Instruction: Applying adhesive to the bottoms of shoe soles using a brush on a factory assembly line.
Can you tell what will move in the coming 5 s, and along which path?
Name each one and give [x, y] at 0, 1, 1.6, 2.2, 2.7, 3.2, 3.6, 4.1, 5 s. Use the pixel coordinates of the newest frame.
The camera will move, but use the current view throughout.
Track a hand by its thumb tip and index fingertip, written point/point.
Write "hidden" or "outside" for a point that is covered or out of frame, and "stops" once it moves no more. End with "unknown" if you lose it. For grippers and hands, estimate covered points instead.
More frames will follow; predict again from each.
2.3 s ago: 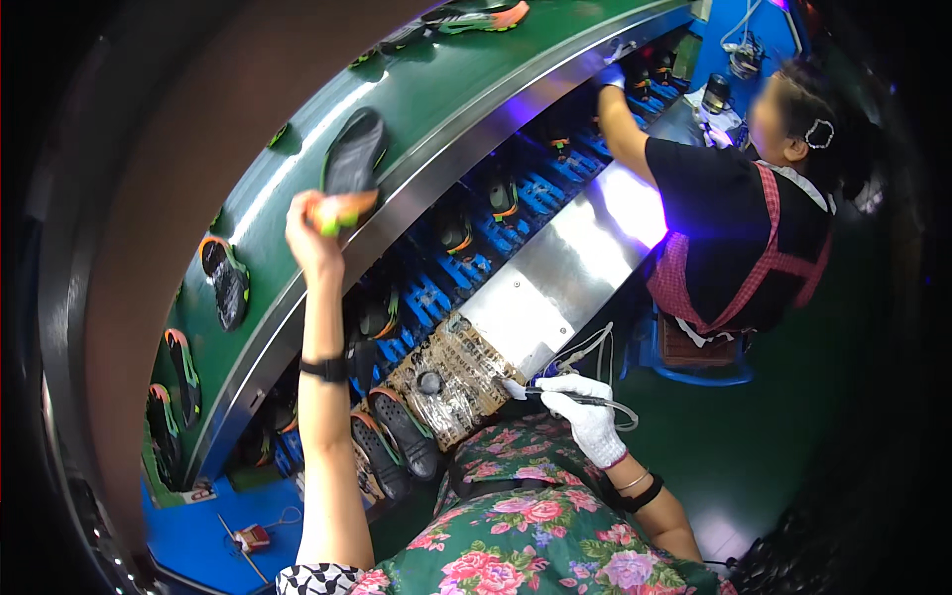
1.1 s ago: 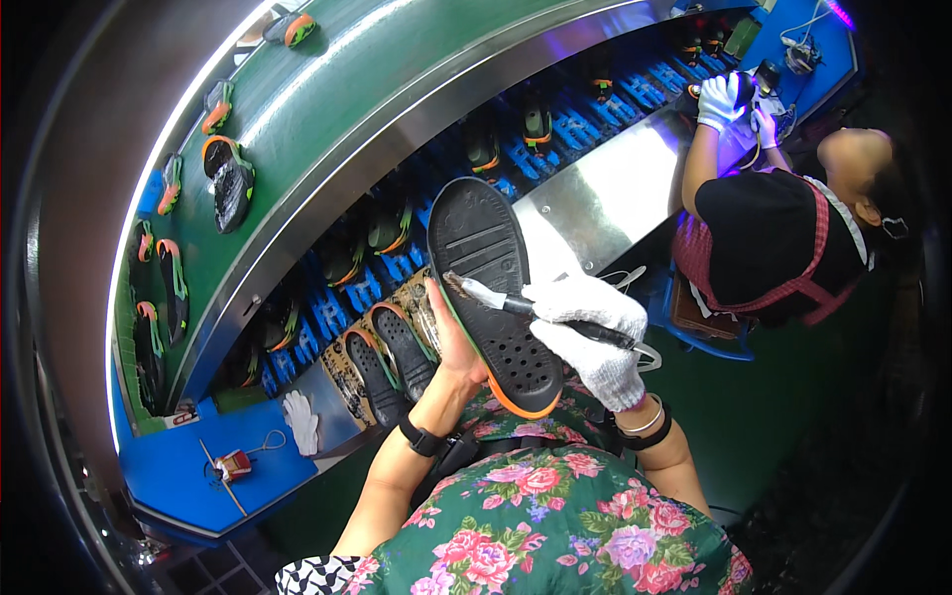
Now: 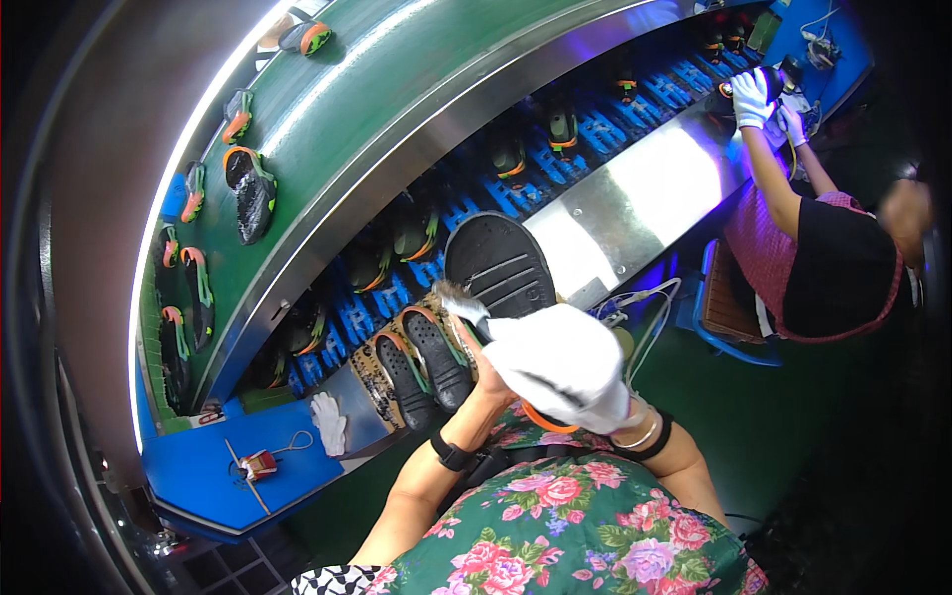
black shoe sole with orange and green trim: [503, 290] [474, 298] [468, 299] [456, 296] [442, 283] [440, 281] [445, 275] [451, 267] [446, 253]
glue brush with black handle and hose: [503, 339] [491, 355] [521, 348] [535, 351] [536, 367] [534, 367] [546, 362] [550, 363] [561, 357]
left hand: [457, 328]/[515, 302] [423, 318]/[502, 294] [415, 315]/[507, 289] [408, 317]/[500, 286] [416, 304]/[491, 276] [405, 301]/[484, 278] [416, 290]/[494, 272] [421, 281]/[497, 269] [427, 262]/[498, 256]
right hand: [517, 360]/[505, 340] [505, 377]/[485, 363] [533, 379]/[520, 363] [541, 380]/[536, 361] [543, 382]/[539, 370] [545, 380]/[543, 368] [554, 374]/[549, 362] [558, 375]/[556, 362] [568, 367]/[568, 358]

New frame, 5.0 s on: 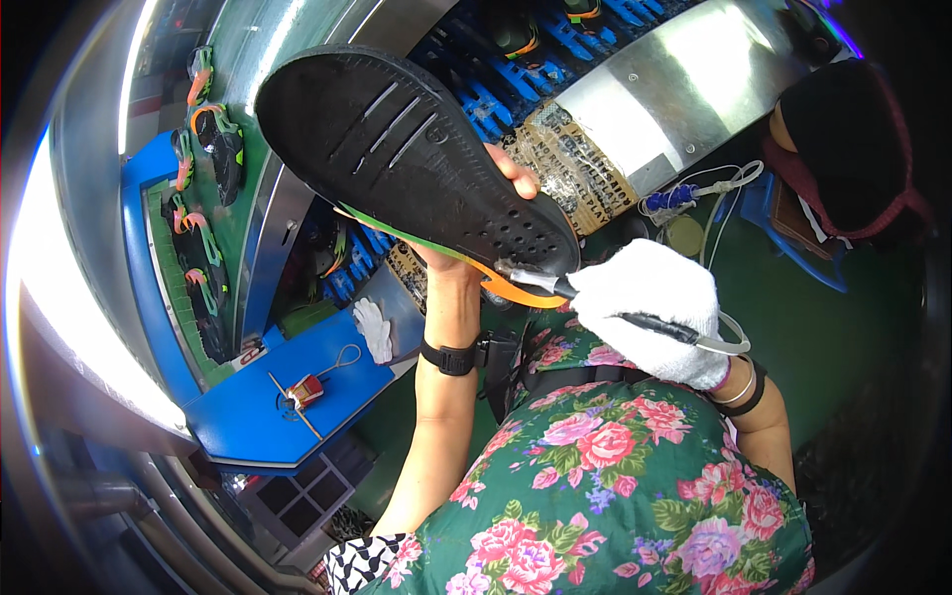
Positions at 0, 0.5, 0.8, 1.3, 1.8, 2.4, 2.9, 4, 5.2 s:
black shoe sole with orange and green trim: [412, 170] [406, 161] [411, 160] [424, 157] [408, 178] [408, 197] [395, 211] [493, 166] [541, 188]
glue brush with black handle and hose: [583, 297] [593, 296] [591, 305] [587, 321] [596, 320] [610, 303] [600, 313] [592, 297] [590, 255]
left hand: [387, 187]/[490, 160] [388, 193]/[494, 159] [391, 189]/[495, 152] [395, 179]/[507, 142] [388, 215]/[492, 157] [449, 209]/[497, 176] [445, 222]/[493, 193] [374, 169]/[544, 116] [461, 136]/[568, 148]
right hand: [593, 311]/[592, 302] [602, 312]/[595, 300] [602, 328]/[594, 310] [594, 351]/[580, 342] [609, 349]/[592, 347] [618, 330]/[618, 325] [608, 337]/[606, 329] [602, 327]/[593, 316] [607, 280]/[603, 261]

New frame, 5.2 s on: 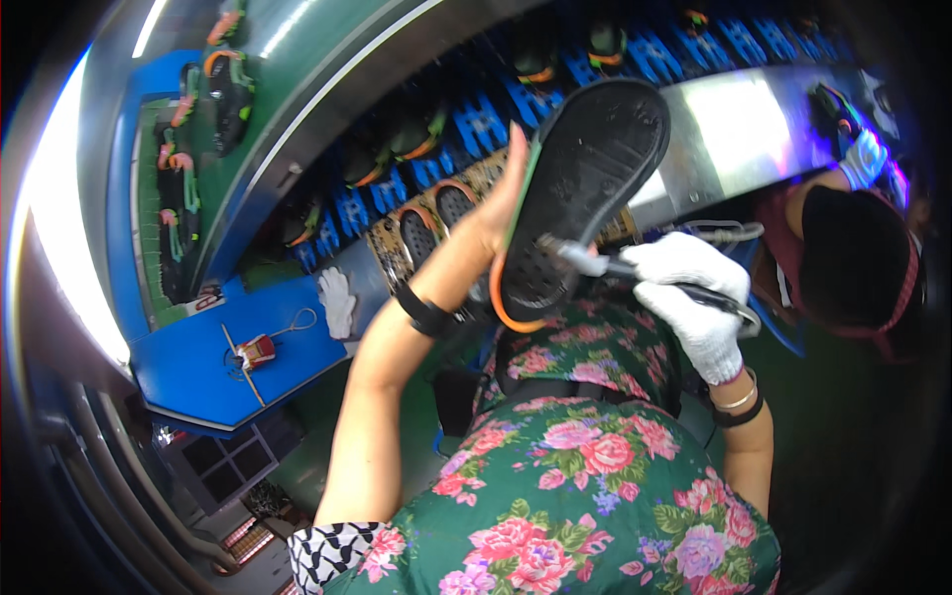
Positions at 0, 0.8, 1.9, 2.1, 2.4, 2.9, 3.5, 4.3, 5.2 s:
black shoe sole with orange and green trim: [577, 196] [582, 203] [551, 188] [537, 155] [523, 150] [497, 139] [511, 135] [581, 151] [639, 196]
glue brush with black handle and hose: [628, 271] [656, 257] [621, 222] [569, 279] [565, 296] [594, 270] [605, 286] [584, 332] [606, 307]
left hand: [515, 123]/[612, 167] [515, 207]/[591, 203] [500, 197]/[598, 182] [490, 183]/[603, 160] [469, 175]/[602, 143] [451, 157]/[568, 115] [446, 166]/[586, 128] [490, 142]/[608, 157] [560, 157]/[599, 179]
right hand: [637, 297]/[639, 279] [655, 271]/[664, 257] [614, 279]/[611, 246] [589, 299]/[582, 278] [577, 321]/[569, 302] [601, 312]/[594, 298] [606, 319]/[606, 304] [598, 356]/[593, 344] [618, 358]/[599, 339]

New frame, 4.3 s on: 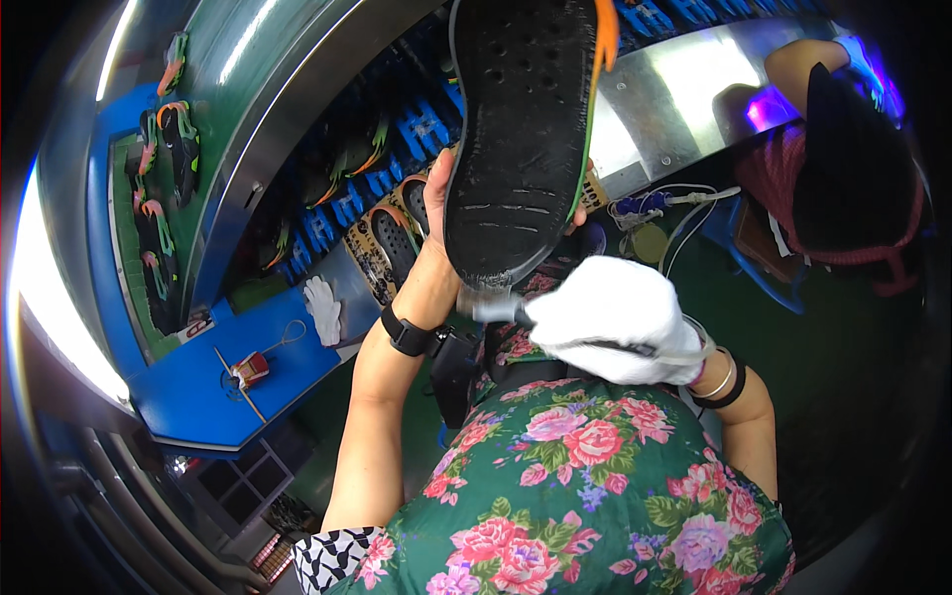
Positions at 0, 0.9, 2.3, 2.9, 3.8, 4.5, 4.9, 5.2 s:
black shoe sole with orange and green trim: [521, 134] [582, 171] [519, 152] [438, 152] [254, 153] hidden hidden hidden
glue brush with black handle and hose: [538, 320] [560, 291] [558, 237] [683, 207] [647, 183] [625, 182] [686, 209] [687, 207]
left hand: [424, 141]/[553, 135] [495, 144]/[539, 160] [467, 150]/[528, 140] [403, 173]/[478, 156] [187, 255]/[289, 118] outside unknown
right hand: [557, 342]/[547, 331] [580, 342]/[553, 326] [555, 268]/[536, 250] [709, 225]/[713, 201] [666, 189]/[658, 169] [640, 187]/[637, 173] [696, 219]/[697, 203] [698, 212]/[696, 198]

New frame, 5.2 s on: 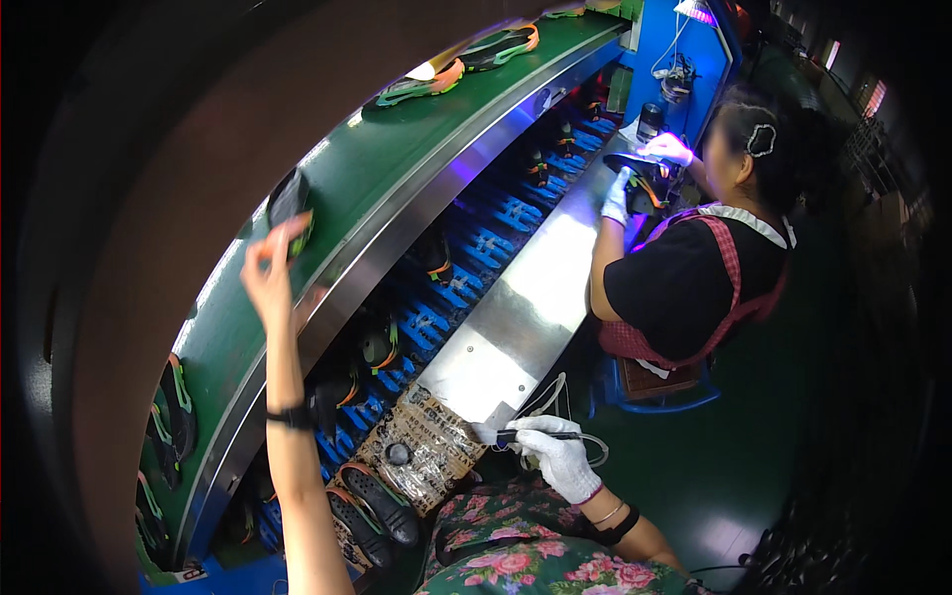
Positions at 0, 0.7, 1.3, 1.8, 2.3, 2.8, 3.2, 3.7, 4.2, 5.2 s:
black shoe sole with orange and green trim: [290, 213] [353, 450] [401, 486] [409, 489] [395, 463] [379, 460] [368, 479] [355, 479] [349, 474] [344, 464]
glue brush with black handle and hose: [513, 436] [435, 505] [391, 493] [391, 495] [381, 517] [394, 527] [407, 521] [424, 539] [431, 531] [447, 513]
left hand: [284, 233]/[284, 239] [370, 488]/[378, 449] [345, 497]/[382, 453] [357, 509]/[399, 453] [364, 499]/[393, 459] [361, 499]/[392, 459] [338, 504]/[410, 466] [323, 515]/[401, 473] [326, 505]/[393, 466] [322, 488]/[384, 453]
right hand: [522, 435]/[517, 426] [455, 514]/[447, 502] [419, 518]/[408, 512] [409, 513]/[404, 515] [410, 541]/[384, 536] [418, 538]/[403, 535] [434, 540]/[411, 537] [444, 549]/[428, 542] [446, 544]/[435, 538] [460, 523]/[451, 511]

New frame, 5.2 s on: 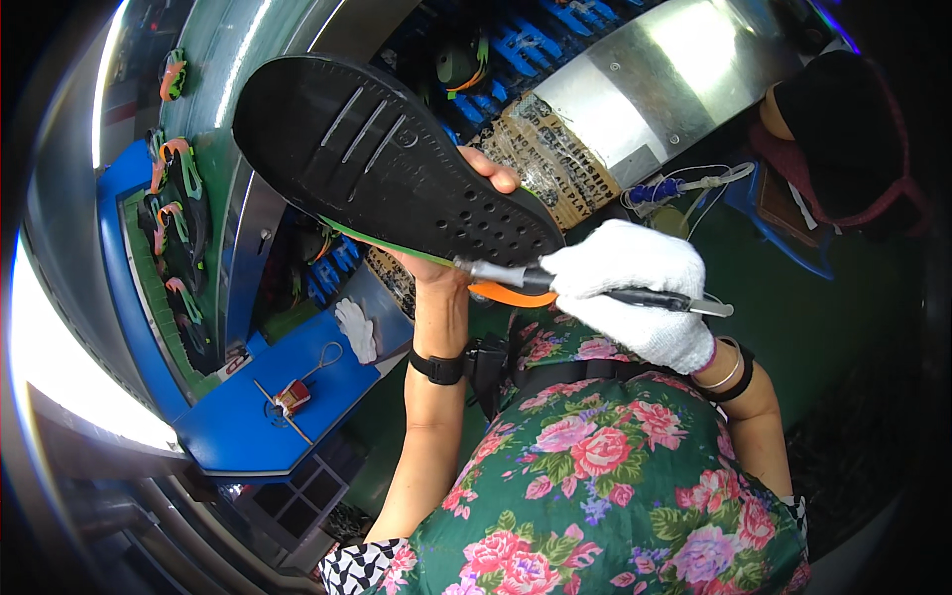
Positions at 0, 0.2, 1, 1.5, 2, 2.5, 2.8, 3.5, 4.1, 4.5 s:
black shoe sole with orange and green trim: [394, 174] [391, 171] [373, 170] [369, 164] [384, 158] [376, 172] [363, 183] [364, 174] [366, 178] [358, 180]
glue brush with black handle and hose: [553, 283] [552, 286] [558, 292] [562, 299] [536, 326] [575, 293] [568, 304] [544, 327] [574, 305] [573, 297]
left hand: [351, 218]/[468, 159] [354, 209]/[461, 159] [347, 215]/[461, 160] [344, 218]/[475, 155] [347, 231]/[477, 142] [349, 230]/[472, 149] [367, 219]/[469, 167] [372, 222]/[477, 156] [397, 204]/[475, 163] [402, 214]/[474, 178]
right hand: [568, 305]/[563, 280] [570, 308]/[562, 286] [575, 316]/[566, 296] [578, 329]/[563, 316] [565, 363]/[538, 352] [591, 326]/[586, 324] [586, 336]/[573, 328] [579, 367]/[545, 355] [598, 322]/[597, 318] [587, 325]/[574, 307]

